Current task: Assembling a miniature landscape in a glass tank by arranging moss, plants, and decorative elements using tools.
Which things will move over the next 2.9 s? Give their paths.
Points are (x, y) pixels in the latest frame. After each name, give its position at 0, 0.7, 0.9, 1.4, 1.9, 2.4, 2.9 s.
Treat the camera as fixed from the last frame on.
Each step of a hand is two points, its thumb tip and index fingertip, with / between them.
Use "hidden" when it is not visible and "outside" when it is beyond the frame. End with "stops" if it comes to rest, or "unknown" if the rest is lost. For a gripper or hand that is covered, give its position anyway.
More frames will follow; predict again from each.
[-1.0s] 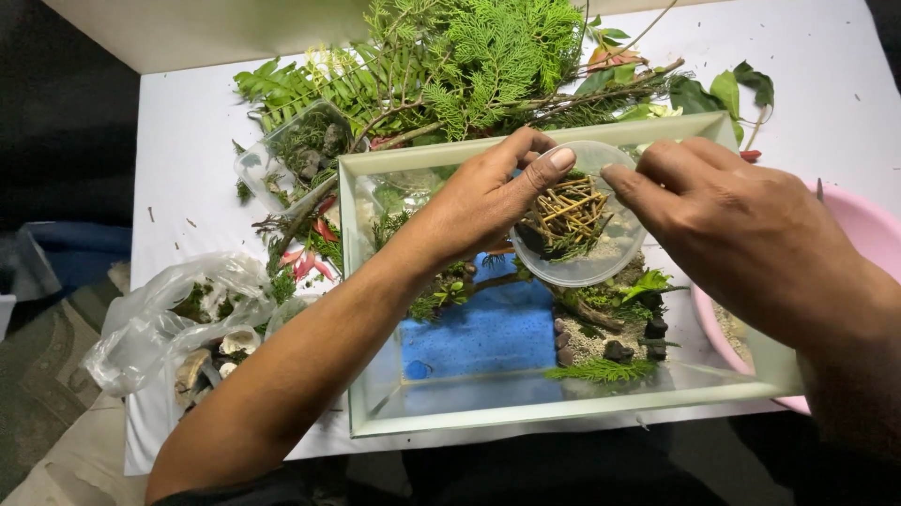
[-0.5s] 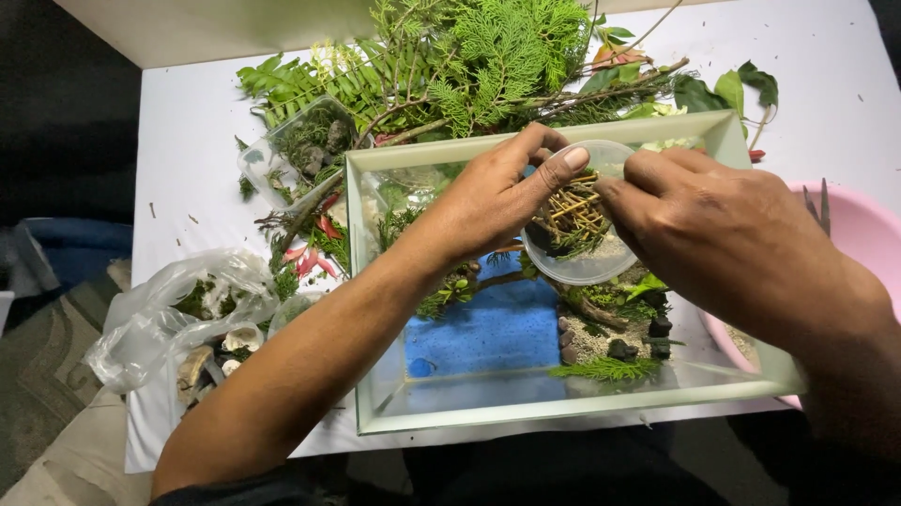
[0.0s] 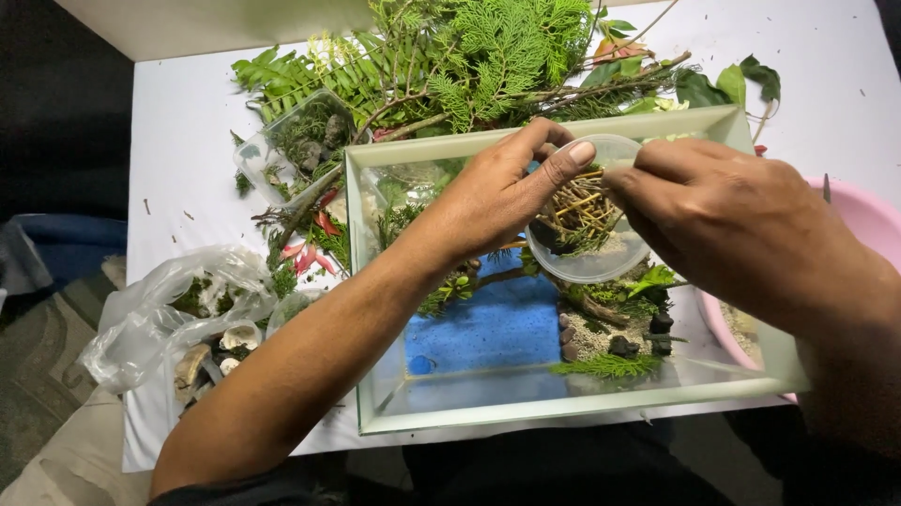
clear round plastic cup of twigs: (590, 209) (492, 93) (279, 64) (205, 199) (215, 218) (249, 215) (249, 215)
metal tweezers: hidden (778, 181) (730, 191) (693, 200) (694, 205) (694, 208) (757, 208)
small brown twig piece: hidden (715, 164) (677, 178) (645, 189) (643, 193) (645, 192) (709, 193)
left hand: (584, 150)/(575, 162) (393, 32)/(423, 36) (173, 5)/(179, 4) (161, 180)/(177, 174) (180, 216)/(193, 192) (178, 95)/(170, 70) (711, 246)/(720, 226)
right hand: (651, 194)/(642, 199) (790, 179)/(770, 158) (738, 191)/(724, 173) (701, 201)/(690, 183) (693, 206)/(688, 189) (701, 212)/(695, 195) (763, 203)/(756, 186)

